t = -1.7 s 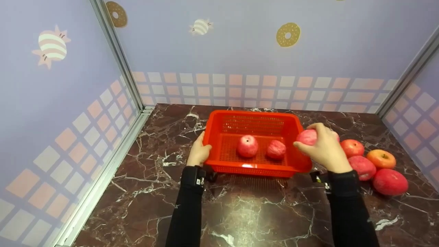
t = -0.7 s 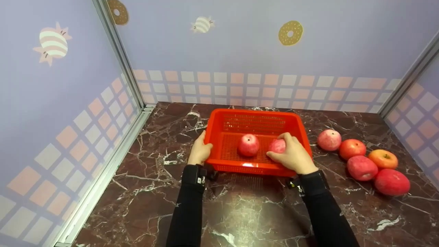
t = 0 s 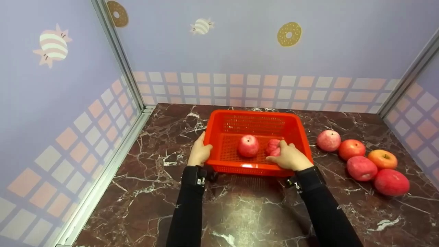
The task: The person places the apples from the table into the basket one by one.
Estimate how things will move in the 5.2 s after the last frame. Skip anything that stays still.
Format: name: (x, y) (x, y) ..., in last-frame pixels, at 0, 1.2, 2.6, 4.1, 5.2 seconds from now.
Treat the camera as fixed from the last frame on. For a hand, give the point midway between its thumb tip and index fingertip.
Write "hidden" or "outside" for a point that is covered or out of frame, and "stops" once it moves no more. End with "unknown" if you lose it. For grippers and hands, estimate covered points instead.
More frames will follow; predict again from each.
right hand: (271, 148) (272, 153) (278, 143) (358, 144) (344, 157)

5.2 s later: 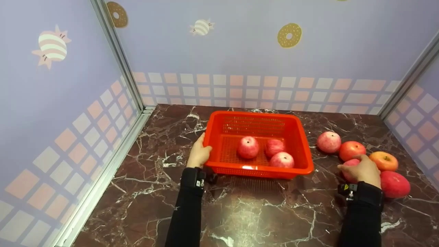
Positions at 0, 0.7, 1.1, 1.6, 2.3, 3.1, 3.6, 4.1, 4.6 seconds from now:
pink-red apple: (355, 170) (355, 170) (354, 169) (351, 165) (343, 154) (302, 143) (277, 146) (263, 151) (260, 155)
right hand: (345, 159) (347, 160) (347, 159) (347, 150) (337, 140) (294, 133) (269, 139) (255, 146) (252, 148)

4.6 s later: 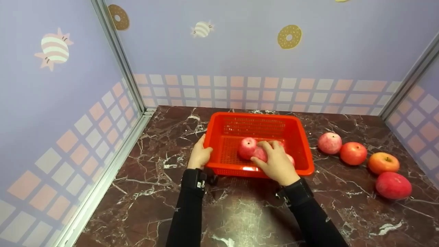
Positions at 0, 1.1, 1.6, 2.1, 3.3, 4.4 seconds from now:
right hand: (252, 149) (252, 152) (251, 154) (252, 153) (253, 144) (334, 124)

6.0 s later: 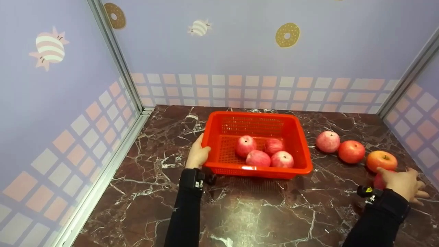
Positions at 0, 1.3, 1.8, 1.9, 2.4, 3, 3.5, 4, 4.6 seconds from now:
large deep red apple: (390, 183) hidden hidden hidden (394, 169) (384, 158) (369, 147) (345, 139) (298, 119)

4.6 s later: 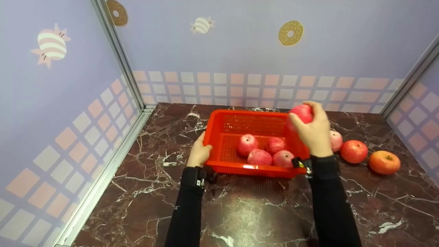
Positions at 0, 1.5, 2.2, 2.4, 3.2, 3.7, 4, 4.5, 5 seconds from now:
large deep red apple: (300, 118) (230, 120) (226, 140) (225, 145) (227, 149) (227, 149) stops
right hand: (295, 106) (222, 116) (217, 141) (217, 147) (220, 151) (219, 150) (219, 150) (218, 146) (220, 138)

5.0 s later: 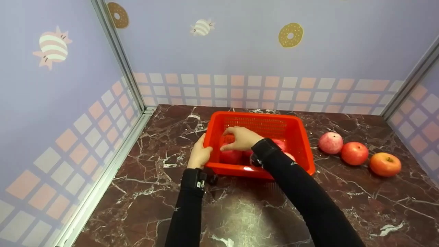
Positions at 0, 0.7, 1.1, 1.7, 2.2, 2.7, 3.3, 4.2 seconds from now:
right hand: (220, 140) (229, 131) (238, 127) (257, 121) (293, 115) (325, 127) (362, 135) (379, 151)

